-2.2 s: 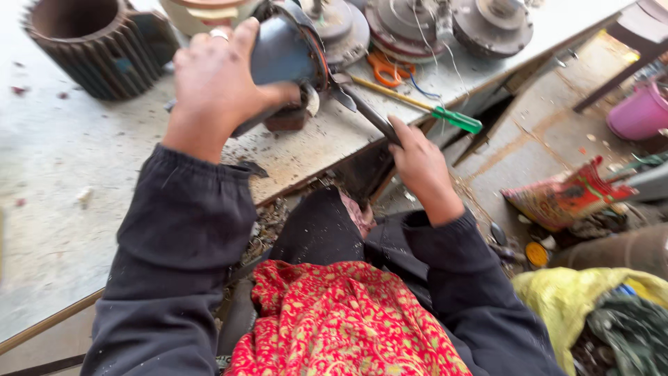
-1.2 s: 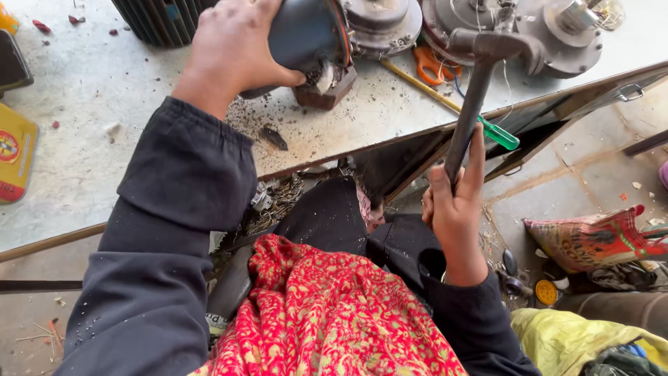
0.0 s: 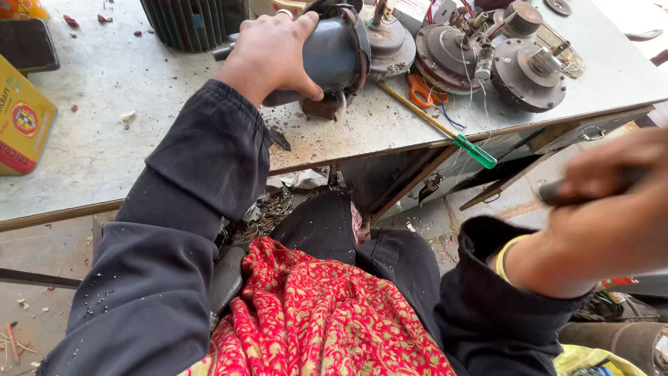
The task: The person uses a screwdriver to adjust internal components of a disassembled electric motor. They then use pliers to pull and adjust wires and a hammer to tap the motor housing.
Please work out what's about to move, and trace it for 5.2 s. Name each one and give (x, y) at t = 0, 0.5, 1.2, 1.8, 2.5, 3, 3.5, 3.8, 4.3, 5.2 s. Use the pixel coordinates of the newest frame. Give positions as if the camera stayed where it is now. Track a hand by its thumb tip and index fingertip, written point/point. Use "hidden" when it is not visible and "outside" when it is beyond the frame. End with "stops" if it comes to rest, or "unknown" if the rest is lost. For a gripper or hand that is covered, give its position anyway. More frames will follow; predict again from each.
dark blue cylindrical motor housing: (322, 54) (322, 57) (321, 52) (322, 61) (315, 63) (337, 59) (342, 48) (336, 50) (342, 59) (344, 63)
metal claw hammer: (637, 178) (464, 97) (406, 119) (417, 160) (430, 205) (430, 212) (411, 207) (414, 209) (479, 109) (407, 89)
left hand: (317, 100)/(309, 14) (315, 99)/(312, 14) (308, 98)/(312, 15) (313, 97)/(313, 20) (310, 104)/(296, 12) (352, 93)/(326, 17) (362, 82)/(321, 22) (352, 82)/(322, 12) (338, 20)/(322, 29) (332, 19)/(317, 36)
right hand: (535, 135)/(522, 124) (441, 143)/(458, 115) (397, 155)/(406, 132) (447, 108)/(482, 72) (416, 219)/(425, 194) (416, 227)/(426, 202) (403, 231)/(411, 204) (407, 231)/(415, 204) (460, 160)/(464, 158) (425, 118)/(438, 92)

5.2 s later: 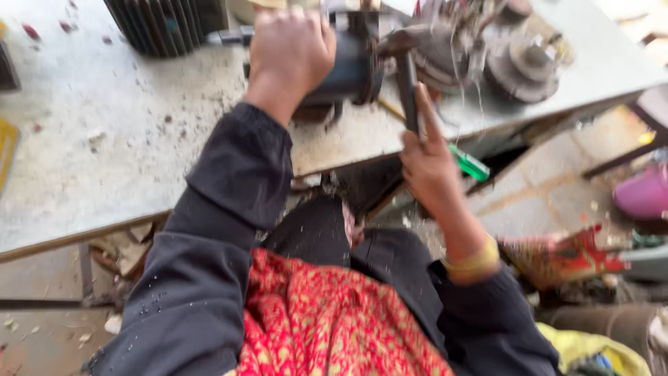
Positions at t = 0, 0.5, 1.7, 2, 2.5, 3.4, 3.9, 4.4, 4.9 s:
dark blue cylindrical motor housing: (339, 63) (338, 51) (350, 62) (346, 53) (327, 64) (331, 65) (332, 67) (329, 67) (318, 65)
metal claw hammer: (409, 94) (397, 91) (565, 102) (409, 125) (414, 168) (453, 146) stops
small dark metal fragment: hidden hidden hidden hidden hidden (397, 93) (379, 130) (372, 136) (367, 147)
right hand: (426, 123)/(440, 94) (417, 133)/(429, 98) (520, 130)/(513, 123) (422, 171)/(441, 145) (411, 189)/(417, 156) (384, 84)/(395, 83) (370, 131)/(376, 110) (366, 137)/(368, 112) (369, 168)/(358, 148)

